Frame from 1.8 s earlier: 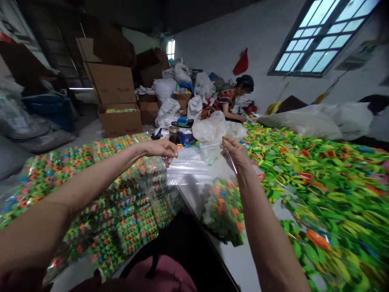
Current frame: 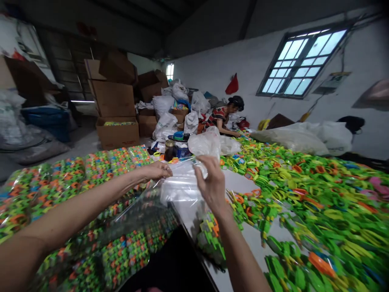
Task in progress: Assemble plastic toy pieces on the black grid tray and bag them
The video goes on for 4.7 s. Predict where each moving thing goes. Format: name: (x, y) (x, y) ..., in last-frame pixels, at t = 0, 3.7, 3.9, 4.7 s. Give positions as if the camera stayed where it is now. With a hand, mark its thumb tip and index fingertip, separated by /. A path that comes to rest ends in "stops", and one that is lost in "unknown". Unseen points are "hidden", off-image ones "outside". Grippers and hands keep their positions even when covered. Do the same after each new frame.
clear plastic bag: (155, 199) (206, 257) (214, 254) (241, 208)
tray filled with colorful toys: (213, 237) (207, 268) (216, 256) (237, 214)
right hand: (192, 169)/(190, 159) outside/(230, 271) (237, 280)/(231, 266) (288, 215)/(287, 217)

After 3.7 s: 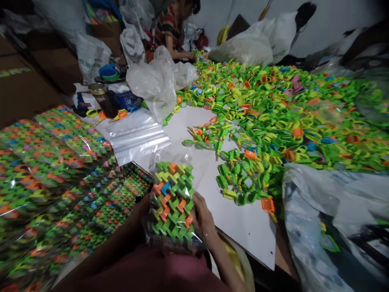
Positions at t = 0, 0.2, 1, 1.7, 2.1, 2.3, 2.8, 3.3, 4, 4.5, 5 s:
clear plastic bag: (172, 195) (177, 191) (192, 147) (193, 155) (191, 150) (187, 150) (175, 160) (187, 152) (182, 162) (192, 160) (192, 160)
tray filled with colorful toys: (173, 203) (177, 193) (189, 154) (189, 160) (187, 157) (182, 159) (172, 165) (183, 158) (181, 167) (190, 164) (190, 164)
right hand: (192, 211)/(191, 196) (195, 201)/(191, 193) (234, 136)/(234, 137) (250, 133)/(248, 139) (256, 115)/(254, 124) (247, 88)/(247, 87) (162, 127)/(158, 122) (258, 78)/(246, 81) (185, 121)/(182, 126) unknown

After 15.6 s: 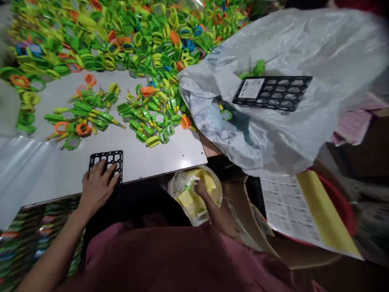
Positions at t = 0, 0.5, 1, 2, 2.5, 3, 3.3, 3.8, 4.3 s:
black grid tray: hidden (105, 170) (104, 172) (110, 182) (107, 179) (98, 177) (101, 178) (104, 181) (98, 180)
green toy piece: (190, 186) (193, 187) (196, 187) outside outside outside stops
orange toy piece: (83, 129) (83, 129) (83, 129) (83, 129) (83, 129) (70, 111) (80, 151) (75, 155) (64, 161)

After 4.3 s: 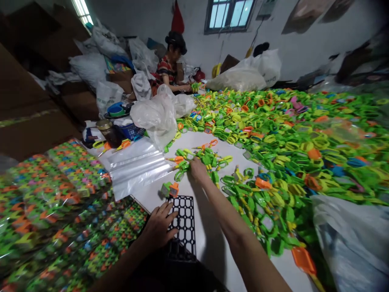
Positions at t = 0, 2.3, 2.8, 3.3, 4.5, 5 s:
green toy piece: hidden (205, 194) (187, 189) (175, 189) hidden hidden
orange toy piece: (179, 159) (179, 159) (179, 159) (179, 159) hidden (182, 182)
left hand: (173, 227)/(176, 213) (179, 195)/(179, 186) (176, 195)/(182, 180) (177, 192)/(180, 184) (185, 192)/(187, 185) (187, 188)/(186, 179)

